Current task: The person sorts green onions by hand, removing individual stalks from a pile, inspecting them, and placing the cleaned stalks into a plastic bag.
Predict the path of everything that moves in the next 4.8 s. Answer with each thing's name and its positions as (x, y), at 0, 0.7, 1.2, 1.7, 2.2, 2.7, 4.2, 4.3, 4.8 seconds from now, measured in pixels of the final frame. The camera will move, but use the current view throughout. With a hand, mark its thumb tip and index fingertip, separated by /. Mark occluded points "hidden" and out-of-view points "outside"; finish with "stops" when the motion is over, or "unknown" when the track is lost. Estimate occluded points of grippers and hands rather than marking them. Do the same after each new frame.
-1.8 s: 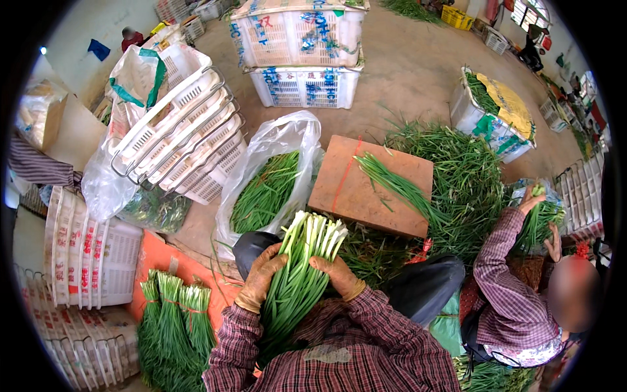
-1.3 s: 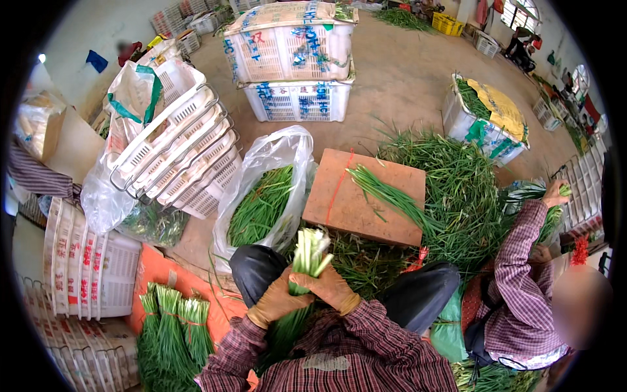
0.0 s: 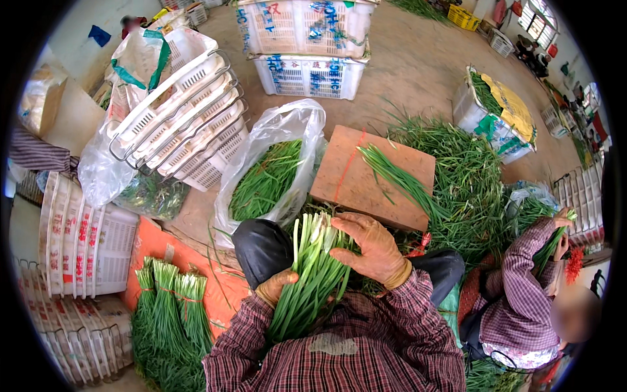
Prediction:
bunch of green onions: (310, 276) (303, 274) (300, 270) (305, 273) (306, 274) (294, 271) (297, 269) (297, 272) (301, 285)
left hand: (296, 276)/(324, 268) (284, 273)/(311, 269) (277, 270)/(308, 259) (291, 277)/(313, 258) (290, 278)/(314, 261) (271, 277)/(298, 255) (269, 267)/(297, 257) (271, 267)/(298, 258) (288, 290)/(308, 262)
right hand: (336, 253)/(339, 219) (418, 187)/(416, 181) (344, 253)/(338, 249) (347, 229)/(343, 206) (398, 183)/(399, 180) (392, 261)/(395, 258) (400, 246)/(399, 233) (367, 243)/(366, 217) (307, 229)/(308, 222)

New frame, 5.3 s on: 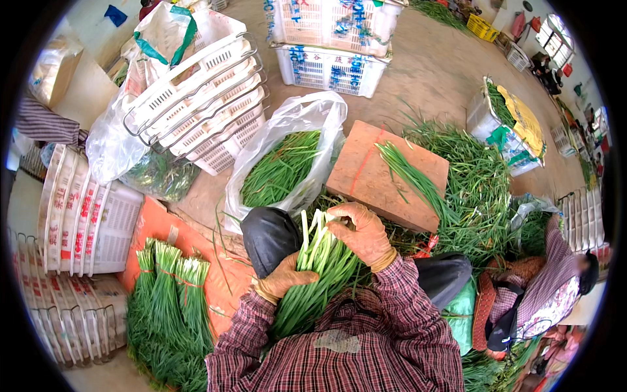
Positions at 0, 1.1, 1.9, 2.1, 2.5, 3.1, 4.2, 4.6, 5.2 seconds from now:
bunch of green onions: (316, 272) (298, 280) (317, 276) (319, 277) (324, 281) (307, 253) (310, 257) (306, 259) (307, 269)
left hand: (319, 277)/(324, 256) (316, 268)/(321, 244) (324, 269)/(328, 250) (336, 279)/(338, 259) (337, 275)/(334, 256) (309, 256)/(309, 235) (305, 264)/(313, 243) (298, 256)/(306, 232) (313, 268)/(321, 241)
right hand: (332, 228)/(334, 215) (336, 230)/(336, 225) (326, 236)/(328, 232) (329, 234)/(330, 233) (330, 233)/(327, 238) (378, 214)/(379, 205) (334, 223)/(330, 211) (334, 228)/(330, 213) (342, 219)/(330, 212)

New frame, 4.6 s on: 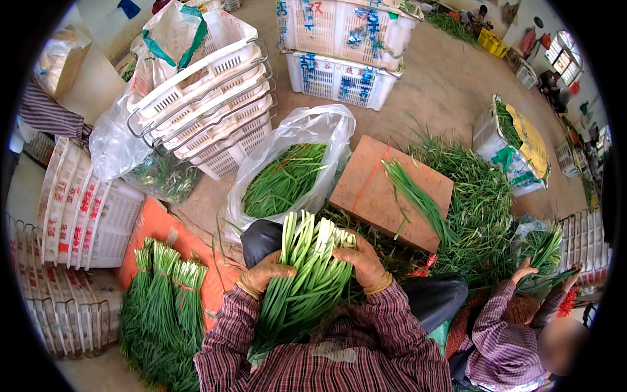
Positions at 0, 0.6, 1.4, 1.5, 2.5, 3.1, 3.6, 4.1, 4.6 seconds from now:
bunch of green onions: (306, 276) (307, 286) (323, 288) (322, 287) (320, 281) (317, 283) (319, 284) (310, 278) (324, 288)
few thin green onion stalks: hidden hidden hidden hidden hidden hidden (398, 229) (368, 280) hidden
left hand: (298, 273)/(307, 248) (312, 286)/(322, 259) (333, 287)/(339, 269) (332, 287)/(338, 269) (324, 280)/(329, 262) (323, 283)/(327, 260) (320, 284)/(331, 263) (308, 276)/(321, 256) (325, 292)/(334, 268)
right hand: (336, 248)/(333, 232) (344, 241)/(333, 231) (341, 244)/(346, 231) (347, 239)/(351, 229) (362, 252)/(365, 244) (348, 256)/(353, 253) (442, 201)/(444, 198) (403, 283)/(406, 274) (344, 257)/(348, 220)

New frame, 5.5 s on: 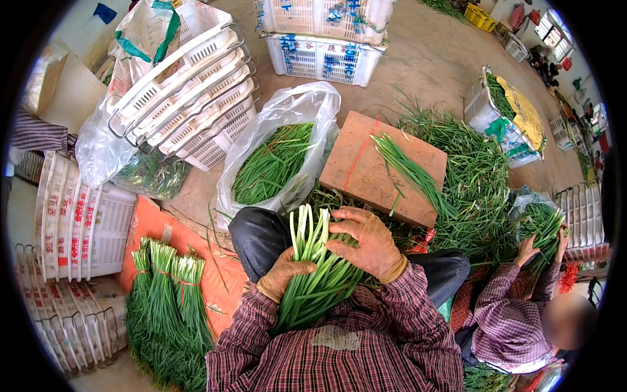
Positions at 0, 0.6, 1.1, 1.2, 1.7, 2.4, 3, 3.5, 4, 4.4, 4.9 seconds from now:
left hand: (317, 268)/(321, 244) (308, 264)/(320, 241) (308, 264)/(323, 245) (308, 265)/(322, 245) (311, 267)/(322, 247) (326, 274)/(332, 247) (311, 248)/(316, 242) (310, 250)/(317, 245) (311, 242)/(315, 239) (320, 240)/(323, 234) (328, 247)/(330, 243)
right hand: (332, 245)/(335, 229) (337, 256)/(340, 248) (346, 269)/(350, 261) (355, 265)/(359, 256) (370, 256)/(374, 218) (336, 230)/(328, 213) (334, 228)/(330, 215) (332, 230)/(330, 212) (327, 231)/(324, 223) (331, 233)/(327, 232) (337, 228)/(333, 230)

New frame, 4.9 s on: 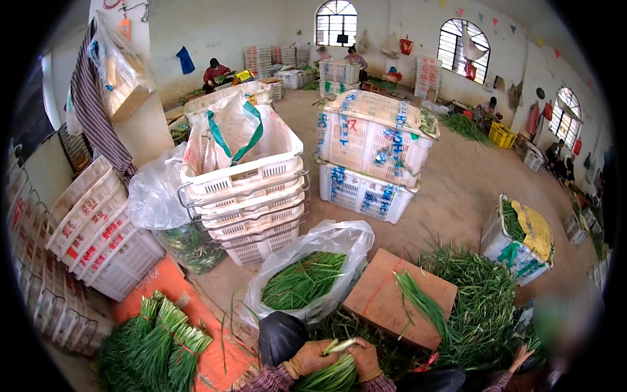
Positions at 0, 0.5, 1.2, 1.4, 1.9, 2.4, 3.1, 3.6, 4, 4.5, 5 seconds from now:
bunch of green onions: (331, 375) (318, 378) (317, 380) (317, 380) (316, 377) (315, 375) (312, 377) (315, 381) (319, 375) (323, 376) (320, 380)
left hand: (340, 356)/(341, 353) (328, 345)/(333, 338) (323, 346)/(327, 335) (325, 350)/(327, 340) (320, 350)/(324, 348) (327, 340)/(333, 342) (333, 362)/(336, 356) (330, 370)/(329, 364) (327, 369)/(332, 366) (333, 373)/(337, 371) (329, 377)/(334, 374)
right hand: (349, 343)/(344, 344) (343, 347)/(341, 340) (348, 343)/(344, 336) (346, 344)/(345, 335) (344, 343)/(344, 332) (342, 340)/(340, 333) (332, 337)/(335, 326) (329, 338)/(330, 335) (328, 339)/(325, 335) (329, 349)/(326, 343) (325, 359)/(328, 359)

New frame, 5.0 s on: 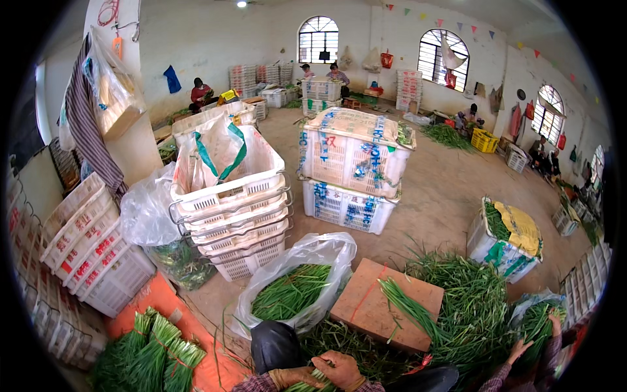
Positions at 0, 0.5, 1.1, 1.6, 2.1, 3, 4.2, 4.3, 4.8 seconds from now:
bunch of green onions: (313, 384) (314, 385) (300, 290) (320, 282) (303, 288) (302, 323) (294, 342) stops
left hand: (322, 382)/(328, 379) (339, 372)/(343, 358) (307, 238)/(306, 212) (313, 218)/(315, 187) (258, 206)/(262, 182) (239, 290)/(240, 254) (248, 336)/(259, 320) (249, 337)/(261, 321) (254, 341)/(264, 325)
right hand: (316, 362)/(319, 362) (311, 344)/(320, 340) (347, 313)/(364, 271) (373, 291)/(379, 265) (383, 341)/(378, 332) (382, 336)/(383, 322) (323, 351)/(323, 338) (323, 348)/(325, 336) (333, 342)/(338, 334)

